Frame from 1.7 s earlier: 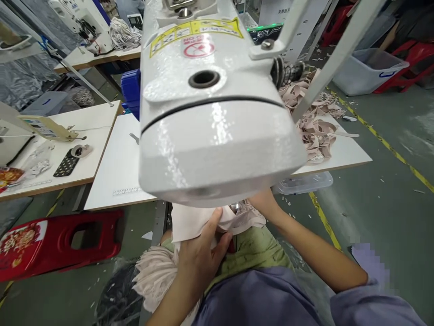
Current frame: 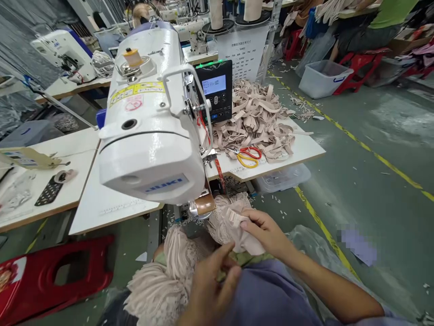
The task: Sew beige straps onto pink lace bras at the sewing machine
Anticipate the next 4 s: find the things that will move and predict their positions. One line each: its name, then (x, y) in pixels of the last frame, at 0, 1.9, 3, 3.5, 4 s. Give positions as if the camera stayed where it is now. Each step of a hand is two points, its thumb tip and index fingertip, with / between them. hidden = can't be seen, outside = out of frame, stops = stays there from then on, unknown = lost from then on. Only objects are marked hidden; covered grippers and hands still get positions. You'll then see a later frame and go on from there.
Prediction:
pink lace bra: (234, 226) (246, 210) (227, 210) stops
pink lace bra: hidden hidden (164, 268) (184, 260) (257, 245)
stack of pink lace bras: (166, 276) (166, 276) (139, 304) (150, 285) (141, 261)
left hand: (235, 267)/(236, 240) (221, 239)/(222, 229) (137, 284)/(133, 288) unknown
right hand: (238, 222)/(241, 231) (253, 212)/(251, 195) (171, 284)/(159, 270) outside/(196, 301) unknown

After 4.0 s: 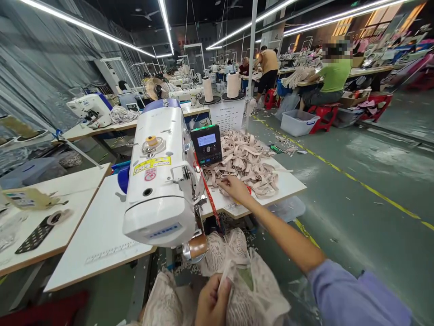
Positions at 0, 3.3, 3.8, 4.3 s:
pink lace bra: (252, 294) (197, 299) (196, 295) (206, 271)
left hand: (225, 278)/(229, 290) (195, 258)/(203, 253) (194, 258)/(203, 249) (191, 262)/(199, 258)

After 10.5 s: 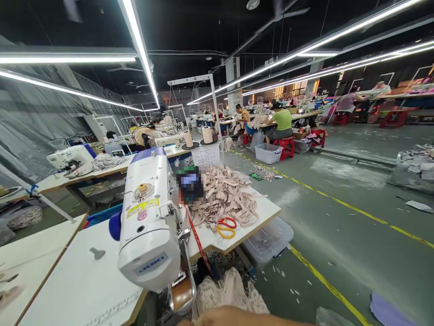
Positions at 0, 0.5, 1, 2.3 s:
beige strap: hidden hidden outside (195, 324)

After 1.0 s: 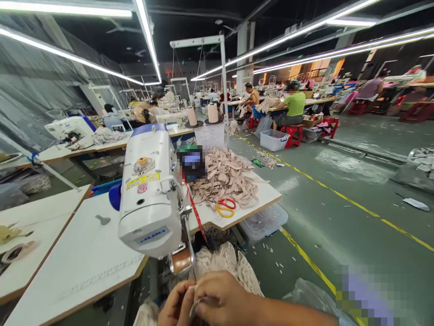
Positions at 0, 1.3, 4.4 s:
pink lace bra: (200, 303) (200, 300) (203, 276)
beige strap: (195, 306) (193, 285) hidden
right hand: (196, 302)/(198, 307) (196, 287)/(198, 297) unknown

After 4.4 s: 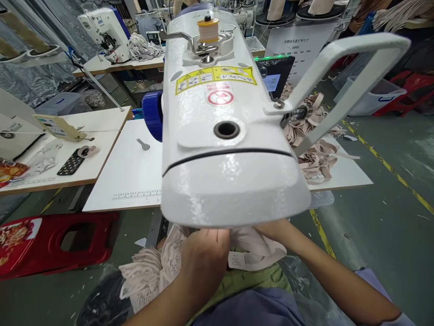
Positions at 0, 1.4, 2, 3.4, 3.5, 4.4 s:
red and yellow scissors: (279, 182) (279, 182) (279, 182) (299, 257) (301, 263) (252, 275)
pink lace bra: (251, 249) (228, 260) (227, 271) (240, 273) (238, 276) (222, 275)
beige strap: hidden (202, 240) (201, 243) (217, 248) (215, 248) (212, 243)
left hand: (215, 232)/(224, 222) (194, 246)/(199, 250) (200, 247)/(209, 246) (216, 242)/(222, 248) (215, 241)/(221, 248) (212, 242)/(213, 254)

